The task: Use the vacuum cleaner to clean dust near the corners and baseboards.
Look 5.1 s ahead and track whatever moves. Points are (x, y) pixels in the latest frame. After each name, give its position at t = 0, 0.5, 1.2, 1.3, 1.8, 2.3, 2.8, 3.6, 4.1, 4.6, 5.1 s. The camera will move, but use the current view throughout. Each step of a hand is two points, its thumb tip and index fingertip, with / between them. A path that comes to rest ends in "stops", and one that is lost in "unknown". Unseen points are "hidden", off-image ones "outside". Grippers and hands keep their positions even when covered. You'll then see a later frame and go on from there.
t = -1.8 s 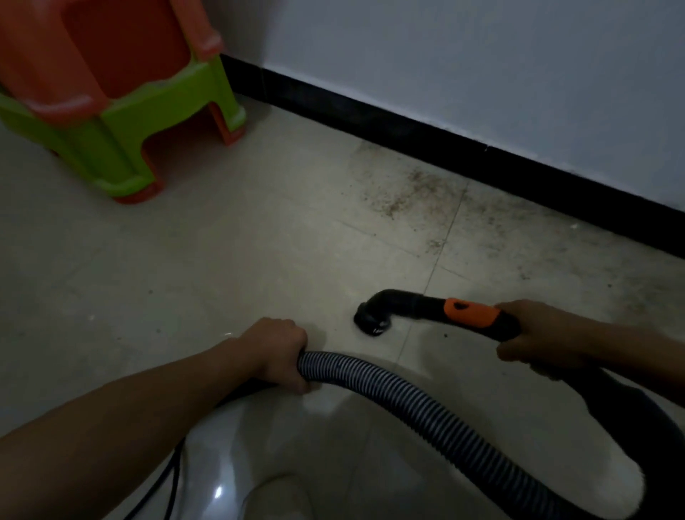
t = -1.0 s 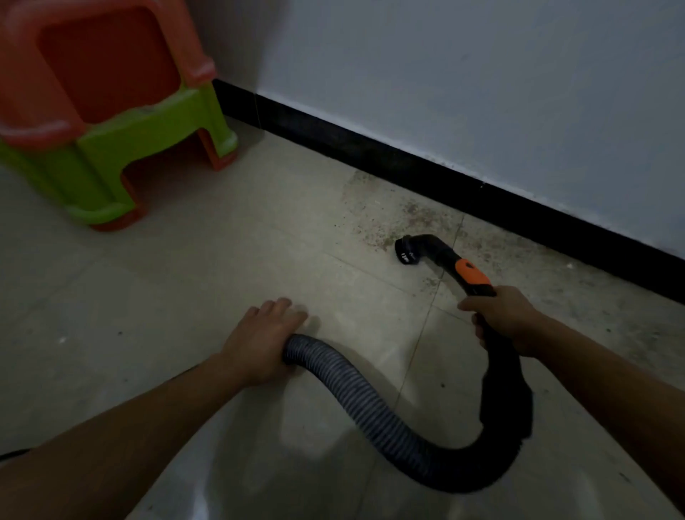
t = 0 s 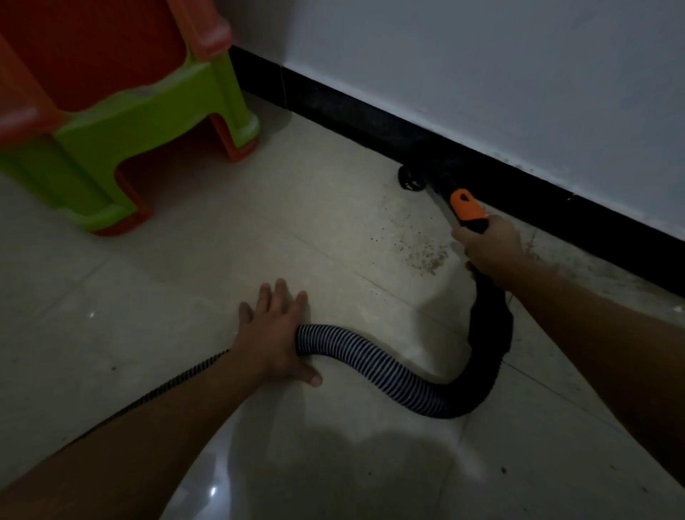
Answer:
black vacuum hose with orange-trimmed handle: (468, 207) (544, 255) (451, 201) (451, 204) (525, 302) (438, 233) (523, 324) (469, 268) (496, 347) (631, 413) (659, 487)
left hand: (319, 381)/(301, 288) (320, 379)/(300, 286) (319, 379)/(300, 287) (319, 379)/(300, 287) (320, 379)/(301, 293) (319, 378)/(300, 292) (321, 384)/(302, 301) (322, 393)/(300, 305) (326, 440)/(314, 348) (363, 423)/(381, 345) (400, 456)/(409, 363)
right hand: (455, 230)/(467, 232) (521, 285)/(525, 293) (442, 234)/(453, 230) (445, 236)/(454, 231) (501, 340)/(509, 343) (434, 269)/(447, 262) (500, 370)/(511, 372) (463, 311)/(472, 301) (489, 400)/(498, 384) (601, 439)/(593, 451) (624, 517)/outside

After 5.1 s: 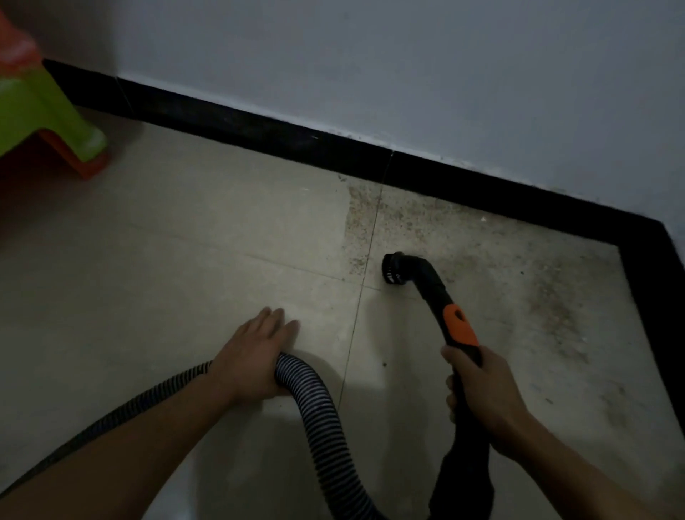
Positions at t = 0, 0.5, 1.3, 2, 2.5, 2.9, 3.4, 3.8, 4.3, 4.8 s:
black vacuum hose with orange-trimmed handle: (460, 326) (475, 266) (396, 190) (452, 235) (421, 217) (461, 267) (410, 241) (442, 283) (414, 274) (459, 303)
left hand: (303, 384)/(297, 311) (298, 363)/(267, 295) (296, 337)/(260, 283) (298, 349)/(267, 289) (297, 355)/(265, 296) (307, 380)/(283, 311) (296, 381)/(272, 314) (309, 396)/(293, 323) (306, 402)/(294, 334) (321, 421)/(317, 354)
right hand: (442, 351)/(446, 361) (458, 287)/(462, 299) (391, 210)/(399, 218) (440, 257)/(445, 267) (413, 240)/(420, 248) (446, 290)/(452, 298) (405, 265)/(411, 270) (431, 310)/(437, 315) (408, 304)/(415, 304) (449, 333)/(456, 336)

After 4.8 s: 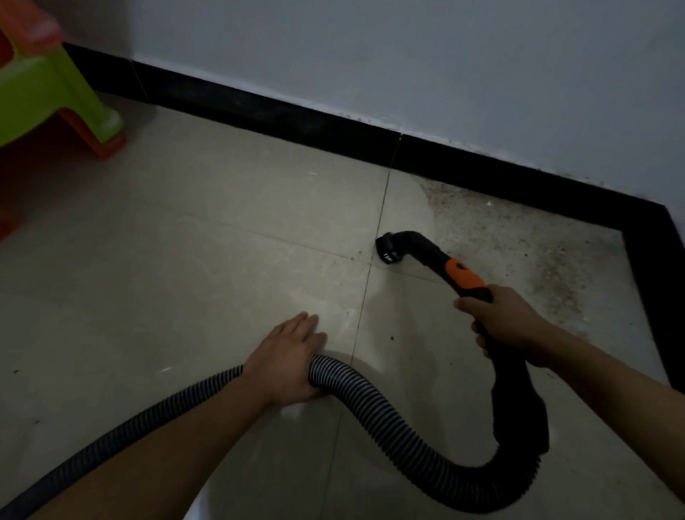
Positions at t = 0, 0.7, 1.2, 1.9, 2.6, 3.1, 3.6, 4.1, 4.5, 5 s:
black vacuum hose with orange-trimmed handle: (464, 276) (388, 243) (436, 243) (412, 339) (540, 392) (433, 385) (438, 331) (579, 324) (542, 228) (485, 190)
left hand: (332, 387)/(328, 326) (296, 386)/(286, 333) (326, 386)/(316, 346) (303, 492)/(294, 449) (383, 495)/(366, 452) (334, 499)/(314, 464) (281, 466)/(273, 440) (347, 369)/(343, 335) (359, 299)/(332, 265) (348, 275)/(320, 265)
right hand: (455, 305)/(462, 307) (386, 270)/(394, 264) (436, 275)/(442, 268) (420, 380)/(429, 371) (548, 442)/(552, 433) (452, 431)/(460, 422) (438, 374)/(447, 373) (549, 345)/(555, 361) (518, 248)/(523, 257) (473, 217)/(477, 222)

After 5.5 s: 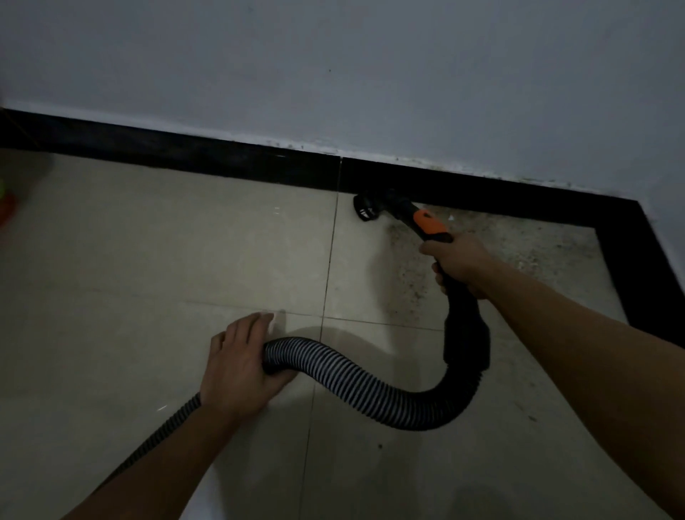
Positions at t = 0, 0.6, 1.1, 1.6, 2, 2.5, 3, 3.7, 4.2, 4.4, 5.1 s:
black vacuum hose with orange-trimmed handle: (430, 223) (487, 268) (481, 254) (468, 268) (510, 307) (513, 337) (515, 366) (483, 326) (627, 390) (632, 426) (590, 269)
left hand: (299, 366)/(268, 319) (331, 406)/(314, 354) (319, 404)/(292, 356) (305, 419)/(278, 356) (339, 448)/(320, 372) (353, 463)/(342, 391) (381, 491)/(379, 413) (341, 465)/(329, 407) (409, 495)/(402, 416) (436, 510)/(427, 428) (385, 394)/(359, 350)
right hand: (420, 250)/(427, 256) (469, 292)/(478, 297) (461, 277)/(469, 283) (448, 292)/(454, 296) (486, 334)/(493, 339) (496, 374)/(504, 375) (512, 416)/(517, 410) (471, 363)/(479, 364) (613, 434)/(606, 426) (632, 479)/(636, 483) (564, 286)/(569, 292)

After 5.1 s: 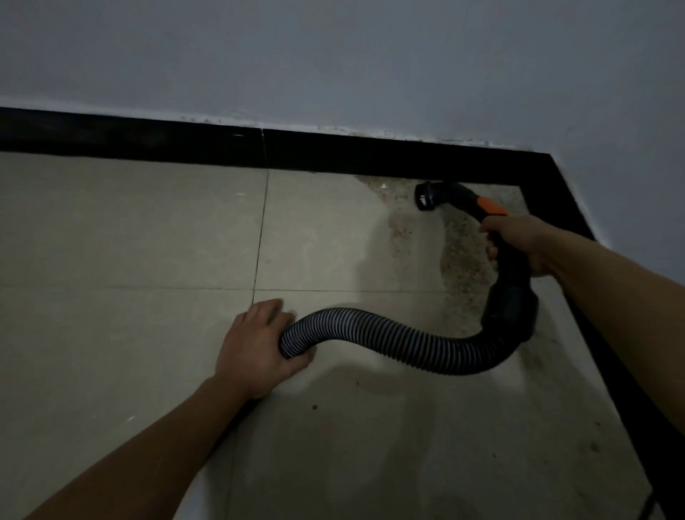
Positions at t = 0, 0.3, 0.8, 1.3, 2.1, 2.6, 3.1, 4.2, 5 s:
black vacuum hose with orange-trimmed handle: (491, 207) (456, 188) (435, 183) (368, 189) (464, 222) (472, 240) (485, 256) (426, 400) outside
left hand: (313, 352)/(291, 317) (307, 344)/(288, 316) (302, 342)/(282, 317) (199, 344)/(179, 319) (276, 379)/(256, 340) (294, 392)/(281, 341) (306, 416)/(298, 354) outside/(227, 510) outside
right hand: (478, 230)/(483, 235) (444, 212)/(450, 221) (426, 208)/(434, 215) (357, 213)/(365, 221) (452, 247)/(458, 259) (466, 269)/(474, 277) (478, 287)/(488, 294) (427, 461)/(450, 451) outside

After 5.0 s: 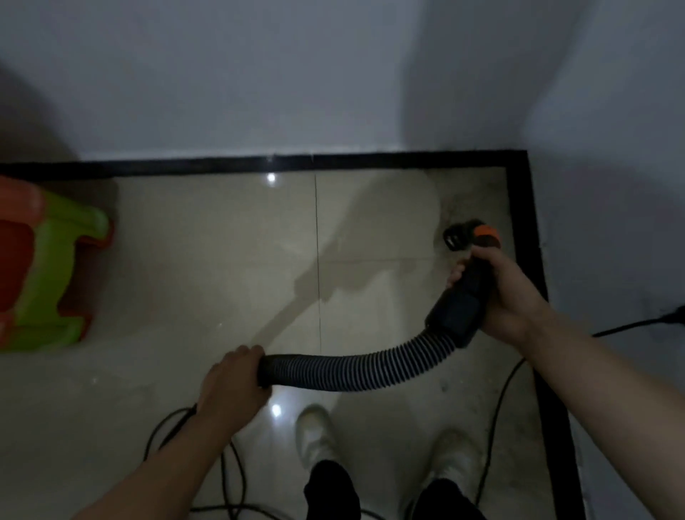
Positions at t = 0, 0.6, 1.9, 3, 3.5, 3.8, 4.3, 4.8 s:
black vacuum hose with orange-trimmed handle: (484, 238) (476, 179) (314, 213) (462, 211) (357, 240) (339, 219) (406, 208) (440, 203)
left hand: (266, 379)/(264, 366) (367, 219)/(354, 231) (326, 194)/(318, 200) (474, 200)/(468, 202) (359, 225)/(358, 230) (345, 206)/(340, 212) (383, 197)/(379, 191) (376, 205)/(380, 189)
right hand: (464, 251)/(465, 261) (442, 266)/(448, 262) (358, 262)/(361, 255) (450, 265)/(464, 255) (380, 278)/(382, 270) (367, 260)/(368, 249) (403, 254)/(411, 246) (425, 247)/(436, 241)

